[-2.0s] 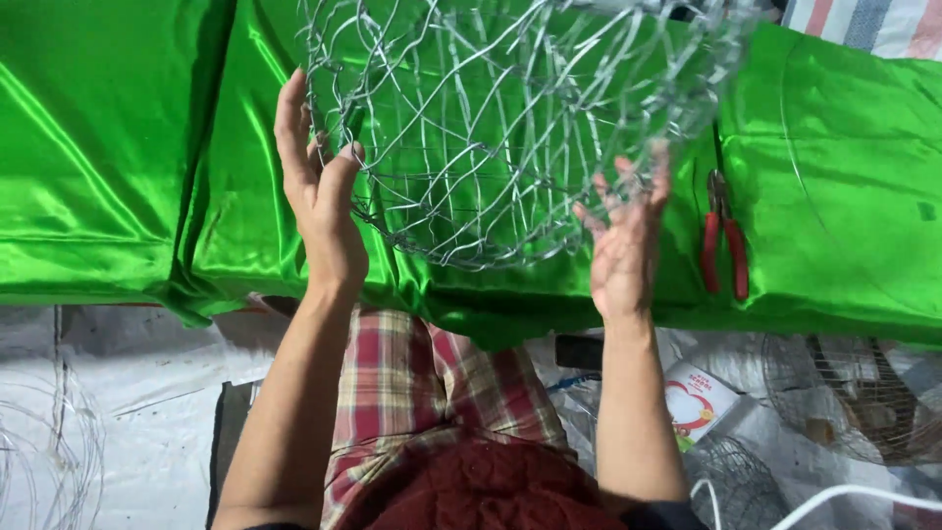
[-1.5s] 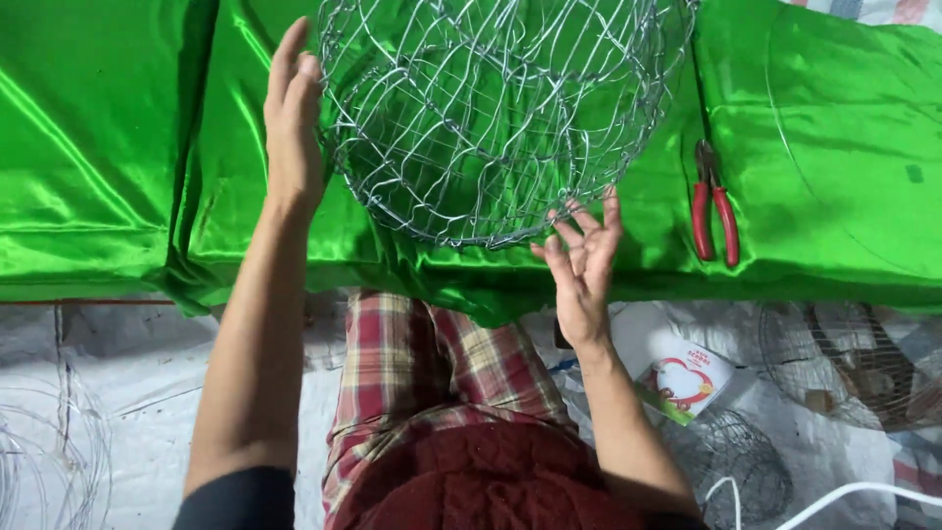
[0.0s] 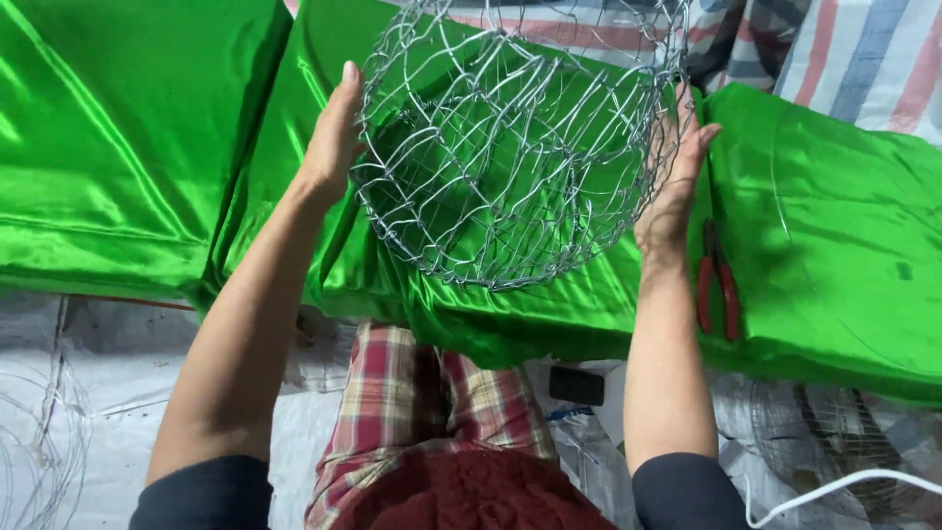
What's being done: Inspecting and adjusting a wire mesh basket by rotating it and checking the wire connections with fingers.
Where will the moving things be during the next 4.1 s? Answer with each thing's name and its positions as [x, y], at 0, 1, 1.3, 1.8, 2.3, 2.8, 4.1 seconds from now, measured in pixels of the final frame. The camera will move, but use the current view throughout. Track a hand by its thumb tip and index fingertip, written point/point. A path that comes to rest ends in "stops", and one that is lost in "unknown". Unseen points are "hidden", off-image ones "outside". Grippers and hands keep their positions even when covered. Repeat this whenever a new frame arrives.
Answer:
round silver wire mesh basket: [518, 130] [511, 128] [525, 128] [522, 132] [524, 129] [513, 130] [546, 169]
left hand: [345, 79]/[361, 70] [344, 82]/[384, 108] [337, 83]/[357, 85] [341, 84]/[378, 86] [331, 91]/[363, 87] [322, 157]/[343, 130] [370, 218]/[348, 179]
right hand: [715, 145]/[681, 93] [704, 150]/[679, 112] [728, 159]/[711, 112] [724, 84]/[665, 45] [701, 93]/[642, 62] [648, 30]/[589, 25] [716, 211]/[717, 172]

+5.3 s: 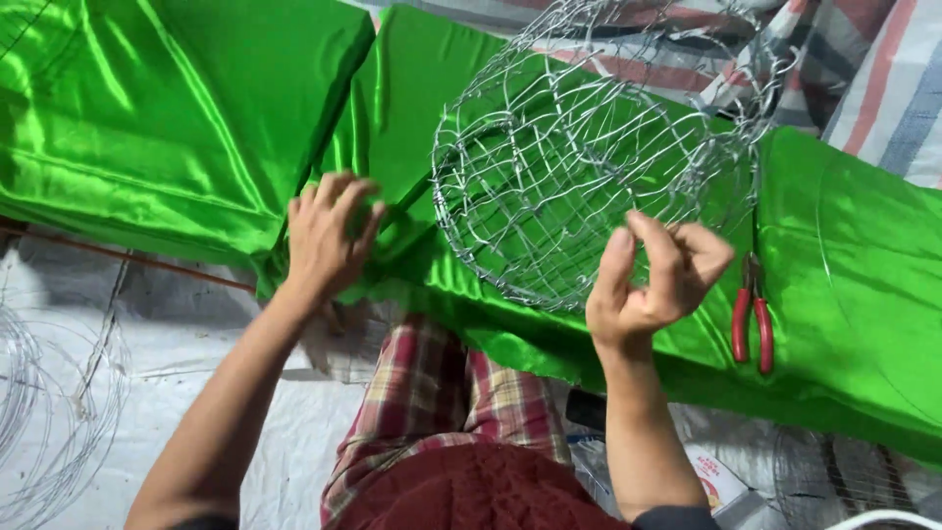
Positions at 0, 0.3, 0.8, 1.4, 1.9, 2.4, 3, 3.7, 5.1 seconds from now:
round silver wire mesh basket: [601, 150] [601, 150] [593, 146] [582, 140] [585, 150] [584, 128] [568, 120] [650, 136] [567, 134]
left hand: [387, 210]/[377, 189] [414, 121]/[400, 106] [462, 128]/[449, 85] [409, 124]/[405, 100] [416, 112]/[421, 112] outside [461, 2]/[462, 24] [507, 33]/[532, 23] [386, 75]/[413, 64]
right hand: [637, 227]/[647, 217] [837, 220]/[839, 192] [713, 110]/[673, 94] [781, 163]/[733, 135] [746, 195]/[720, 168] [575, 255]/[641, 200] [529, 250]/[612, 194] [642, 232]/[725, 209] [672, 235]/[722, 183]

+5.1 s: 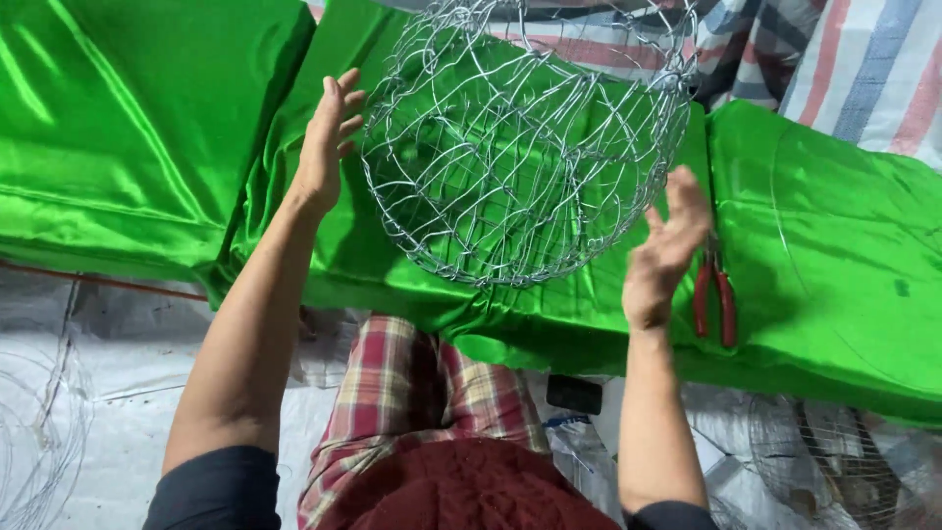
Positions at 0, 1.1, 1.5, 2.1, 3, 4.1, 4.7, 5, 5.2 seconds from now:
round silver wire mesh basket: [527, 130] [527, 130] [527, 130] [537, 143] [546, 116] [495, 120] [545, 141] [555, 146] [554, 144]
left hand: [324, 91]/[357, 73] [368, 163]/[326, 106] [481, 283]/[452, 251] [497, 282]/[463, 275] [377, 109]/[381, 83] [318, 157]/[353, 120] [401, 211]/[394, 165] [386, 27]/[417, 32] outside/[459, 45]
right hand: [633, 237]/[679, 180] [560, 285]/[588, 263] [512, 275]/[545, 245] [496, 271]/[545, 272] [708, 167]/[693, 125] [663, 55]/outside [691, 114]/[659, 91] [700, 261]/[704, 212] [663, 262]/[689, 218]

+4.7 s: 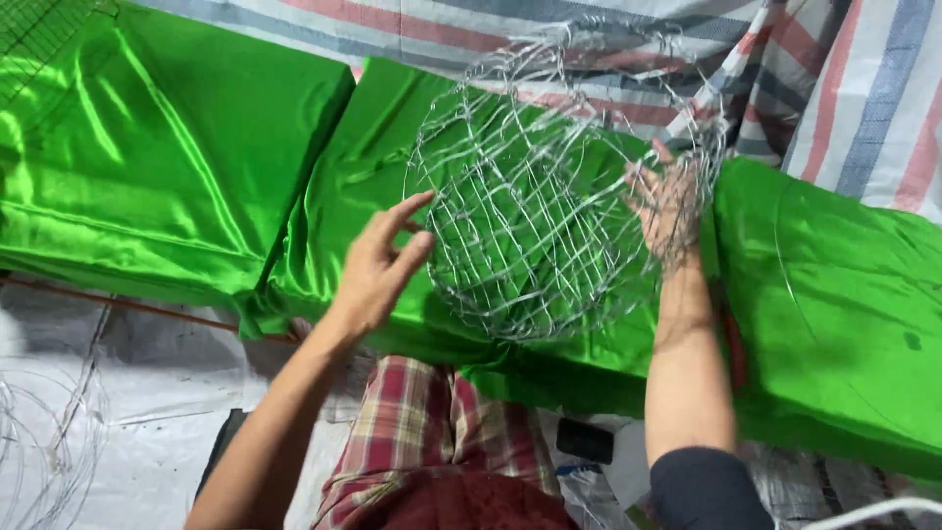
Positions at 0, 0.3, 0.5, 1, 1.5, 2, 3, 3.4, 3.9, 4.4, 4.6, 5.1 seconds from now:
round silver wire mesh basket: [562, 180] [572, 181] [572, 177] [569, 178] [569, 175] [569, 185] [567, 193] [567, 193] [571, 155] [549, 124] [558, 124] [568, 167]
left hand: [432, 236]/[426, 196] [427, 78]/[451, 83] [470, 51]/[486, 95] [494, 57]/[495, 76] [481, 53]/[486, 81] [418, 146]/[426, 126] [366, 225]/[356, 198] [377, 119]/[380, 88] [407, 72]/[419, 48] [416, 69]/[426, 64] [406, 74]/[405, 52] [386, 145]/[394, 125]
right hand: [696, 161]/[666, 140] [707, 293]/[709, 249] [672, 292]/[696, 254] [662, 295]/[685, 260] [661, 291]/[685, 256] [701, 189]/[673, 170] [588, 329]/[610, 311] [672, 279]/[688, 248] [737, 174]/[711, 159] [714, 84]/[721, 50] [728, 111]/[736, 74] [699, 225]/[692, 190]

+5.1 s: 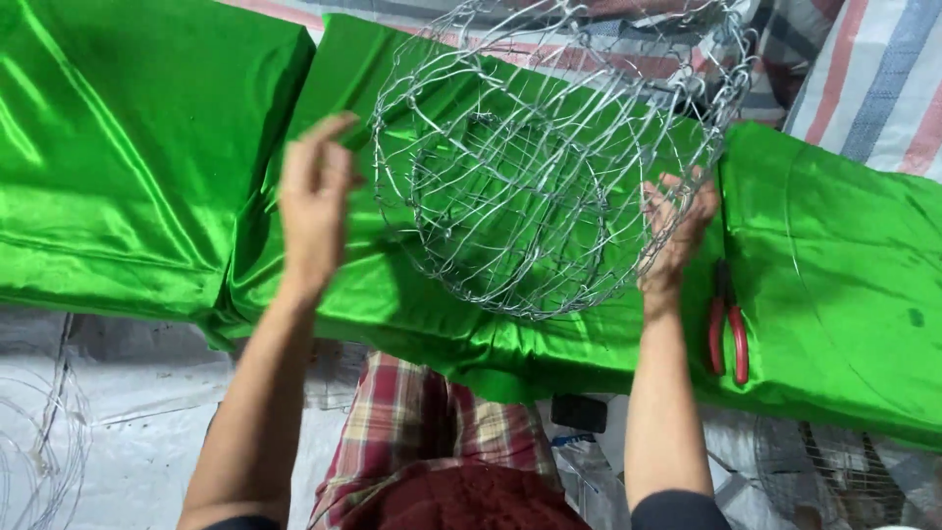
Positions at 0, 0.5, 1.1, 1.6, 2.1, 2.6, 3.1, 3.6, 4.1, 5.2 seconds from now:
round silver wire mesh basket: [556, 150] [559, 144] [560, 150] [549, 174] [562, 159] [504, 164] [542, 156] [524, 143] [522, 138] [556, 145]
left hand: [338, 138]/[349, 109] outside/[480, 46] outside/[463, 61] [452, 33]/[489, 78] [365, 48]/[434, 67] [268, 84]/[325, 81] [328, 166]/[340, 140] [278, 73]/[303, 59] [341, 179]/[329, 142] [346, 249]/[321, 213]
right hand: [705, 216]/[697, 171] [673, 273]/[681, 238] [706, 280]/[696, 238] [674, 252]/[670, 215] [691, 262]/[680, 218] [687, 256]/[663, 208] [680, 110]/[624, 97] [709, 152]/[661, 126] [668, 125]/[616, 102] [680, 259]/[697, 247]

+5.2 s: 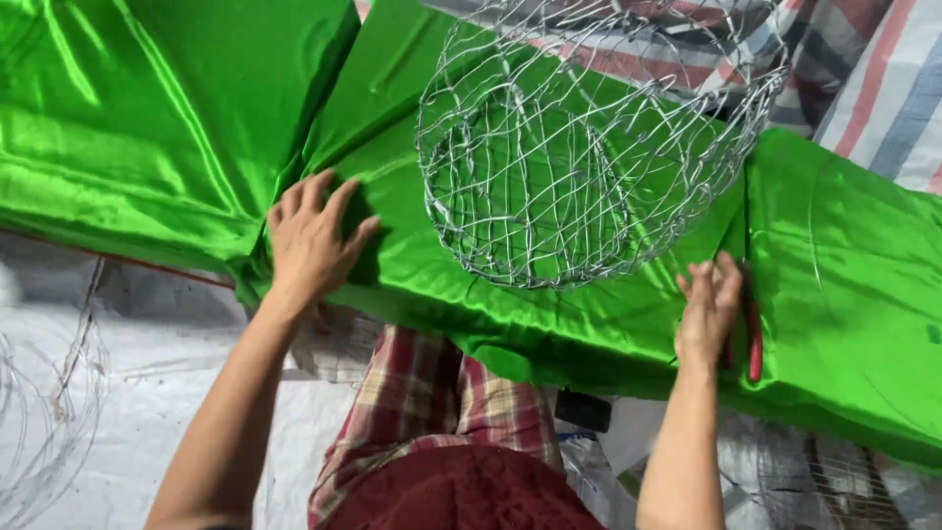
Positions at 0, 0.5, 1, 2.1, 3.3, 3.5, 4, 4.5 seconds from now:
round silver wire mesh basket: [589, 132] [589, 132] [583, 154] [589, 131] [583, 158] [577, 149] [575, 159] [583, 159]
left hand: [376, 221]/[354, 185] [397, 71]/[380, 54] [417, 128]/[419, 102] [474, 191]/[450, 169] [425, 123]/[420, 97] [420, 111]/[422, 84] [405, 117]/[428, 94] [415, 127]/[428, 98]
right hand: [702, 262]/[718, 251] [706, 262]/[707, 234] [721, 169]/[702, 130] [756, 176]/[739, 153] [754, 171]/[705, 131] [766, 163]/[711, 126] [730, 148]/[692, 120] [743, 219]/[706, 171]

